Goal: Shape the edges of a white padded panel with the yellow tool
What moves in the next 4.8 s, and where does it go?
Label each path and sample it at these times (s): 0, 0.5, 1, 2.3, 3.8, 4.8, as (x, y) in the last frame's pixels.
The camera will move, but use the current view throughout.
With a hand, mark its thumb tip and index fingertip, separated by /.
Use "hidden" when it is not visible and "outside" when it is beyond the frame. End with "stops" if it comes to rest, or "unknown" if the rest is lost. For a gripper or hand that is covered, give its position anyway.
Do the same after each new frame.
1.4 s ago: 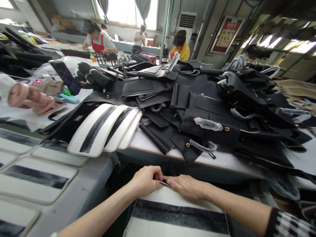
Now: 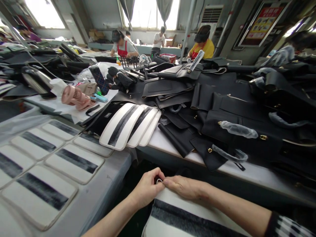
white padded panel with black stripe on a black bag: (194, 223) (202, 228) (205, 228) (203, 219) (204, 230) (204, 226)
left hand: (164, 185)/(164, 183) (173, 184)/(167, 180) (177, 189)/(173, 185) (190, 190)/(184, 188) outside outside
right hand: (164, 182)/(163, 192) (171, 185)/(165, 180) (213, 199)/(200, 190) (232, 205)/(216, 194) unknown

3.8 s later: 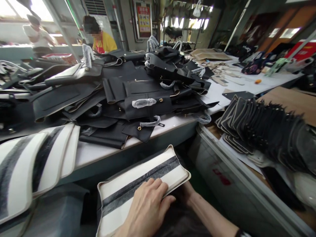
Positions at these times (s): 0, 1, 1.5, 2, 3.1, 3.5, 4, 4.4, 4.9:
left hand: (172, 196)/(167, 200) (176, 179)/(174, 188) (174, 179)/(174, 185) (172, 179)/(174, 184) (163, 192)/(165, 199) (161, 189)/(163, 195) (147, 204)/(152, 205) (146, 198)/(150, 204) (146, 198)/(150, 204)

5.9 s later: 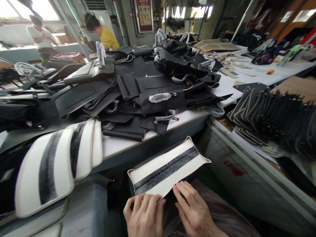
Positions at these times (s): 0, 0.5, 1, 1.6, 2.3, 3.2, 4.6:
left hand: (158, 199)/(161, 200) (153, 203)/(151, 205) (146, 213)/(148, 210) (145, 219)/(148, 212) (139, 220)/(149, 211) (138, 210)/(144, 229) (151, 206)/(150, 209)
right hand: (182, 203)/(173, 188) (176, 210)/(165, 196) (173, 211)/(162, 197) (168, 208)/(158, 195) (152, 208)/(150, 217) (140, 206)/(142, 202) (182, 208)/(169, 200)

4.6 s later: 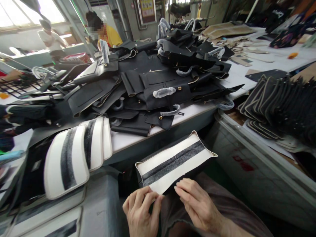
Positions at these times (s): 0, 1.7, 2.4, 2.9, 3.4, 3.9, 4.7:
right hand: (188, 199)/(175, 191) (207, 148)/(202, 142) (206, 131)/(204, 130) (191, 117)/(189, 116) (181, 114)/(178, 112) (169, 131)/(170, 130) (157, 133)/(156, 127)

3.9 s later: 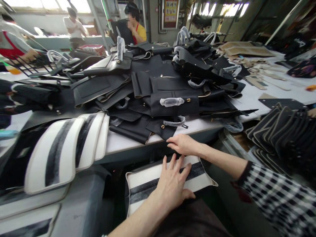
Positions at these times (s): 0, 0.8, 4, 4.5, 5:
white padded panel with black stripe on a black bag: (169, 182) (169, 183) (181, 175) stops
yellow scraper tool with curved notch: hidden hidden hidden (231, 201) (221, 202)
left hand: (196, 200)/(191, 166) (139, 141)/(146, 136) (209, 180)/(220, 185) (212, 184)/(214, 190) (210, 181)/(223, 176)
right hand: (169, 144)/(169, 143) (155, 143)/(155, 136) unknown

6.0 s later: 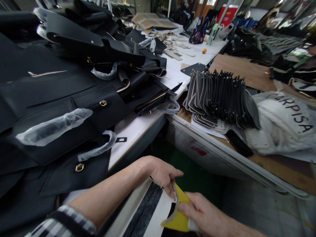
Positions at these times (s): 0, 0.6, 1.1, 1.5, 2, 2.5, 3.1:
white padded panel with black stripe on a black bag: (145, 211) (145, 208) (145, 207) (145, 208) (139, 225) outside (147, 234)
yellow scraper tool with curved notch: (181, 213) (180, 207) (179, 205) (174, 207) (170, 216) (165, 217) (210, 215)
left hand: (168, 202)/(183, 172) (166, 200)/(181, 175) (167, 201)/(176, 192) (164, 199)/(178, 191) (176, 189)/(170, 182) (179, 208)/(171, 190) (174, 208)/(171, 189)
right hand: (176, 204)/(175, 212) (177, 202)/(179, 207) (177, 200)/(182, 204) (171, 201)/(173, 207) (165, 201)/(174, 223) (170, 203)/(165, 221) (199, 222)/(193, 227)

